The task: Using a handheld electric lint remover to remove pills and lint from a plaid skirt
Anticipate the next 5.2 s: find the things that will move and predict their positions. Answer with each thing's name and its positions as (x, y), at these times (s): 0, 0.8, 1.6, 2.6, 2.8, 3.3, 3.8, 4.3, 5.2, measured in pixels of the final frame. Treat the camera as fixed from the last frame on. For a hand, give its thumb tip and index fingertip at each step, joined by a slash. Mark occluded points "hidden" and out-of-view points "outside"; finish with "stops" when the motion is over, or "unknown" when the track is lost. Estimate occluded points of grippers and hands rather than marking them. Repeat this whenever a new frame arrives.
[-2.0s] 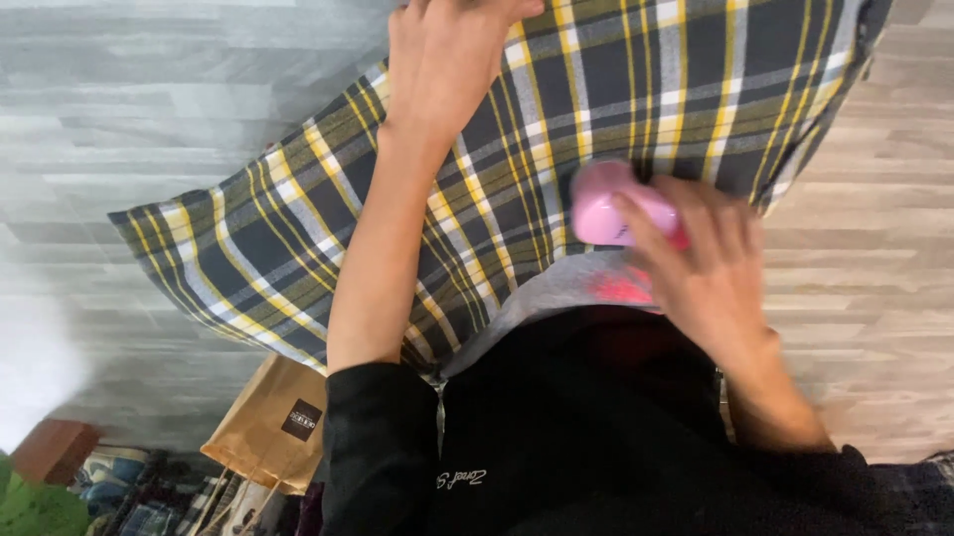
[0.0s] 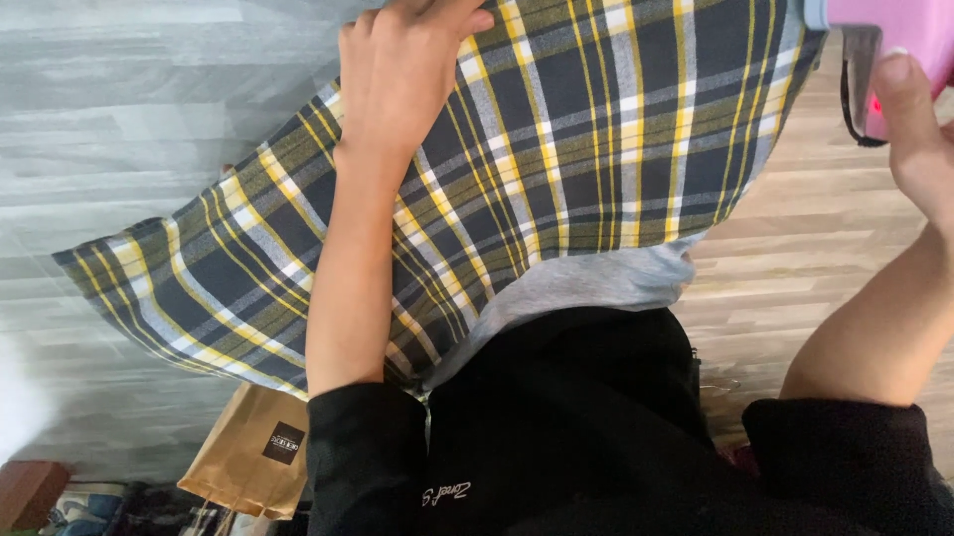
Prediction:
pink electric lint remover: (890, 42) (790, 194) (766, 222) (748, 211) (782, 169) (744, 201) (766, 164) (690, 213) (883, 102)
yellow and dark gray plaid skirt: (484, 186) (478, 188) (483, 188) (482, 189) (484, 188) (462, 177) (471, 186) (472, 184) (545, 152)
left hand: (471, 0)/outside (463, 3)/(472, 18) outside/(475, 5) (464, 1)/(467, 19) outside (601, 214)/(603, 224) (596, 226)/(589, 258) (587, 234)/(580, 278) (597, 243)/(593, 278)
right hand: (897, 53)/(913, 54) (793, 225)/(814, 177) (787, 251)/(778, 213) (774, 243)/(768, 198) (772, 205)/(815, 153) (767, 234)/(770, 184) (763, 210)/(799, 143) (712, 242)/(695, 200) (834, 163)/(943, 67)

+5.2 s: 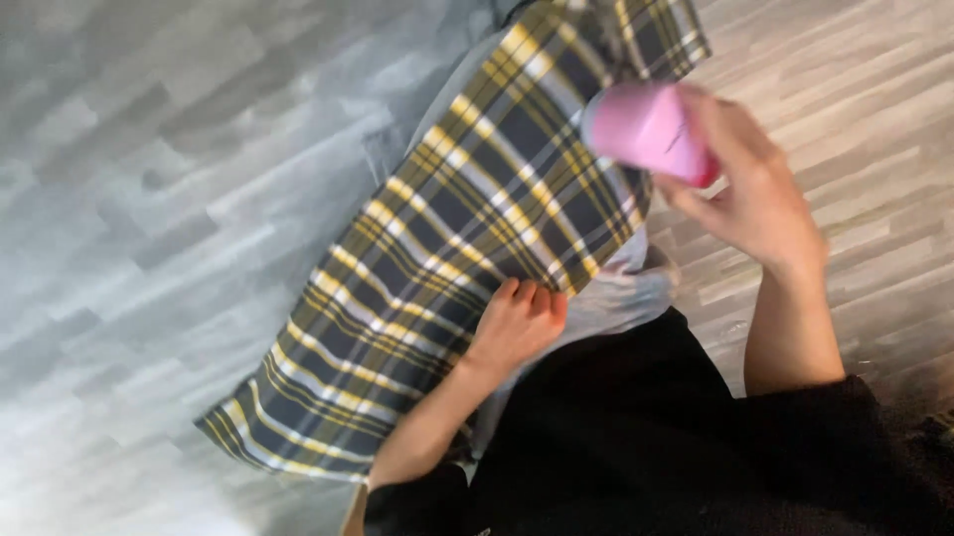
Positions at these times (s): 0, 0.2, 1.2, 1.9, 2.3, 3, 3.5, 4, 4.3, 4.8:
pink electric lint remover: (653, 131) (675, 125) (690, 131) (678, 141) (680, 65) (688, 127) (698, 154) (691, 165) (670, 194) (606, 198)
yellow and dark gray plaid skirt: (462, 246) (478, 226) (581, 190) (543, 178) (548, 174) (546, 177) (544, 179) (541, 181) (541, 184) (488, 202)
left hand: (535, 297)/(540, 327) (536, 287)/(540, 330) (576, 79)/(552, 23) (541, 31)/(521, 62) (541, 26)/(525, 65) (543, 31)/(534, 52) (542, 28)/(531, 56) (536, 28)/(532, 54) (536, 29)/(529, 57) (497, 219)/(486, 199)
right hand: (656, 181)/(668, 97) (677, 176)/(694, 92) (682, 168)/(701, 91) (685, 178)/(699, 106) (681, 109)/(701, 20) (700, 172)/(702, 87) (714, 185)/(706, 125) (708, 191)/(700, 139) (683, 227)/(675, 175) (613, 248)/(602, 183)

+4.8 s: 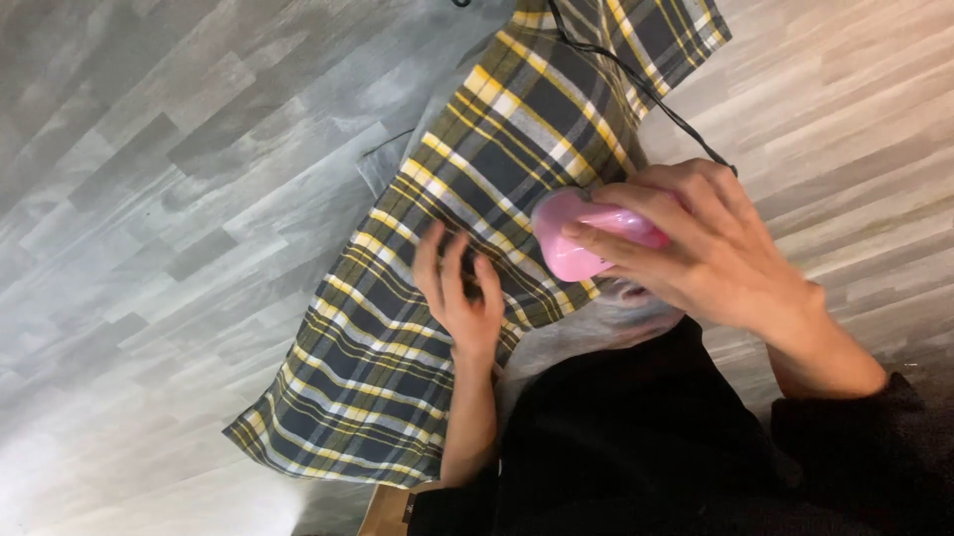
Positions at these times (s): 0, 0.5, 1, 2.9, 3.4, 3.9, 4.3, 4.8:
pink electric lint remover: (590, 235) (530, 255) (376, 3) hidden hidden (793, 61) (671, 150) (715, 164)
yellow and dark gray plaid skirt: (470, 238) (432, 263) (409, 314) (415, 310) (414, 304) (430, 315) (494, 273) (368, 376)
left hand: (479, 255)/(467, 235) (490, 286)/(480, 267) (482, 291)/(474, 268) (442, 438)/(432, 433) (376, 459)/(376, 466) (380, 497)/(400, 505) (400, 461)/(412, 462) (293, 446)/(283, 419)
right hand: (602, 282)/(580, 227) (564, 282)/(536, 228) outside/(337, 31) unknown

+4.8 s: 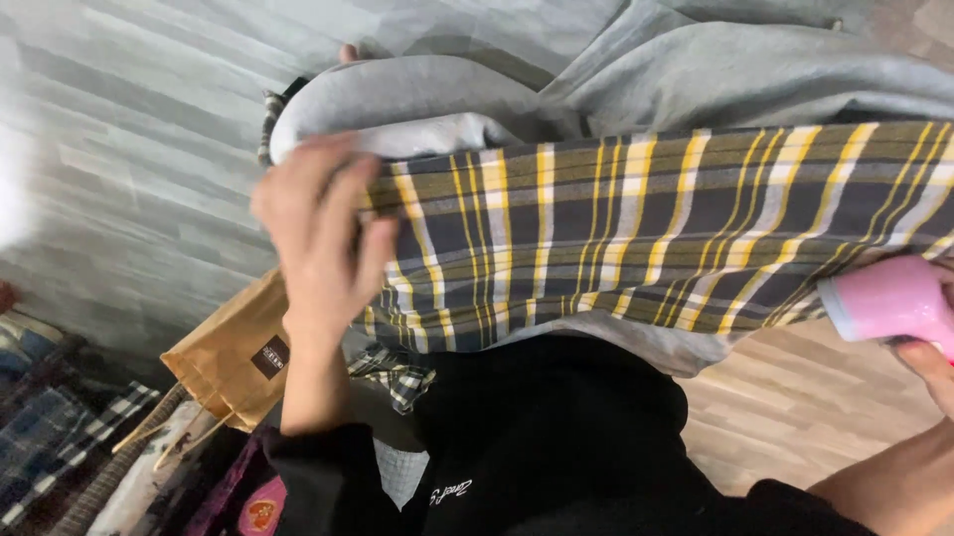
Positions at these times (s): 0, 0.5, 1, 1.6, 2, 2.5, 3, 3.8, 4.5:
pink electric lint remover: (894, 301) (850, 317) (745, 291) (700, 194) (678, 184) (726, 157) (664, 160) (521, 194) (697, 153)
yellow and dark gray plaid skirt: (611, 231) (626, 209) (590, 201) (579, 203) (574, 205) (576, 205) (565, 208) (634, 200) (549, 206)
left hand: (395, 218)/(382, 168) (637, 110)/(578, 117) (646, 96)/(595, 106) (654, 85)/(597, 93) (655, 83)/(601, 88) (652, 83)/(598, 87) (641, 73)/(589, 84) (639, 11)/(626, 110) (585, 93)/(501, 108)
right hand: (900, 340)/(917, 266) (832, 350)/(893, 290) (754, 331)/(788, 255) (666, 242)/(767, 188) (643, 228)/(740, 179) (678, 203)/(787, 156) (630, 214)/(727, 153) (513, 231)/(566, 180) (654, 197)/(751, 142)

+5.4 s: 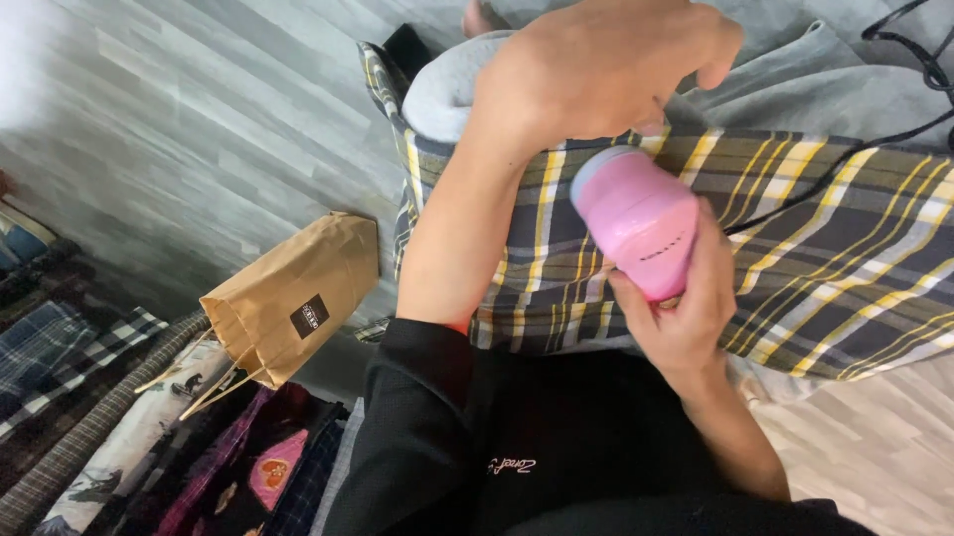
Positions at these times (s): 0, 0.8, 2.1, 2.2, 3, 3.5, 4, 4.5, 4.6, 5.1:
pink electric lint remover: (641, 223) (597, 216) (704, 234) (788, 233) (795, 211) outside outside outside outside outside
yellow and dark gray plaid skirt: (730, 246) (726, 243) (811, 212) (734, 237) (704, 249) (748, 241) (747, 242) (756, 249) stops
left hand: (642, 118)/(694, 77) (645, 126)/(688, 84) (659, 132)/(701, 91) (659, 131)/(702, 94) (722, 146)/(694, 133) (729, 142)/(704, 135) (730, 142)/(699, 137) (802, 161)/(772, 141) (841, 172)/(830, 134) (858, 159)/(826, 146)
right hand: (612, 274)/(701, 212) (573, 262)/(652, 206) (668, 277)/(759, 227) (742, 264)/(854, 230) (743, 253)/(873, 210) (893, 269)/outside (908, 275)/outside (928, 334)/outside outside outside

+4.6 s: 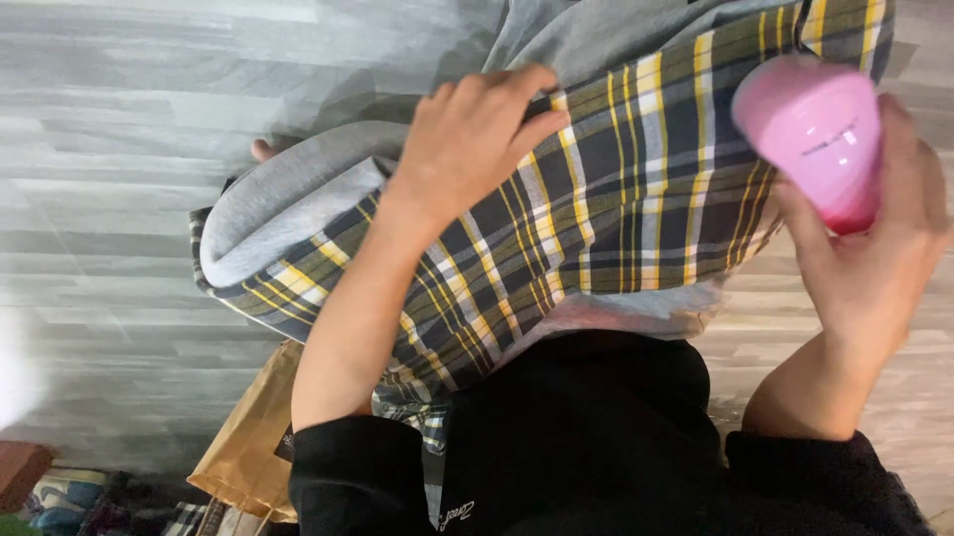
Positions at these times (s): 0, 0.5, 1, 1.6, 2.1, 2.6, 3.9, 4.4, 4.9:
pink electric lint remover: (815, 140) (929, 74) (915, 104) (835, 206) outside (923, 142) (947, 95) (802, 206) (772, 255)
yellow and dark gray plaid skirt: (552, 208) (555, 211) (561, 214) (575, 213) (619, 192) (676, 168) (640, 181) (633, 166) (663, 174)
left hand: (564, 117)/(543, 91) (573, 98)/(547, 101) (567, 98)/(549, 99) (569, 95)/(559, 89) (565, 97)/(552, 91) (773, 270)/(802, 259) (721, 269)/(761, 262) (698, 294)/(733, 289) (551, 132)/(545, 72)
right hand: (772, 178)/(876, 103) (914, 114)/(920, 207) (872, 168)/outside (833, 241)/(864, 189) (881, 165)/outside (854, 188)/outside (859, 109)/(953, 39) (762, 228)/(766, 193) (743, 262)/(720, 245)

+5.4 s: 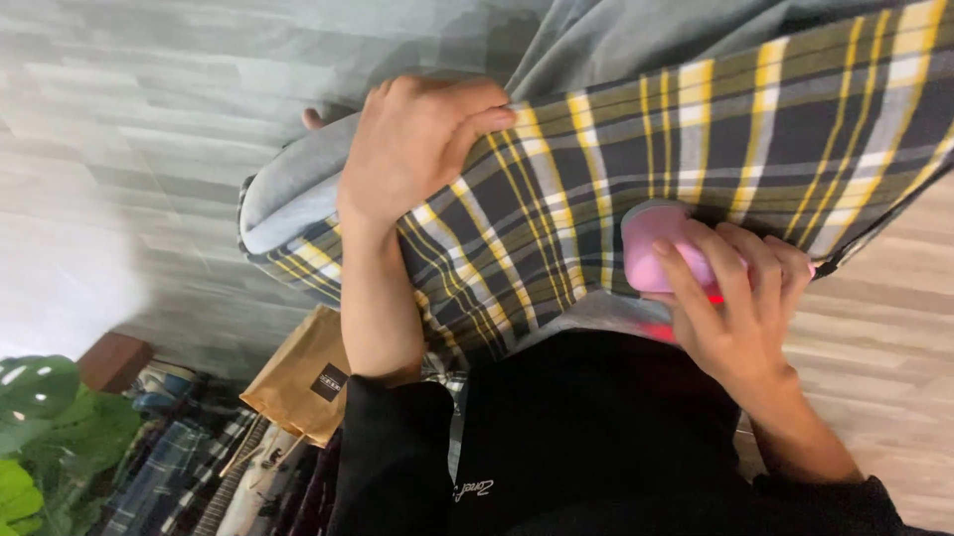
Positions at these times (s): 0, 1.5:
pink electric lint remover: (693, 256) (715, 237)
yellow and dark gray plaid skirt: (559, 201) (594, 203)
right hand: (695, 260)/(660, 244) (661, 228)/(656, 214)

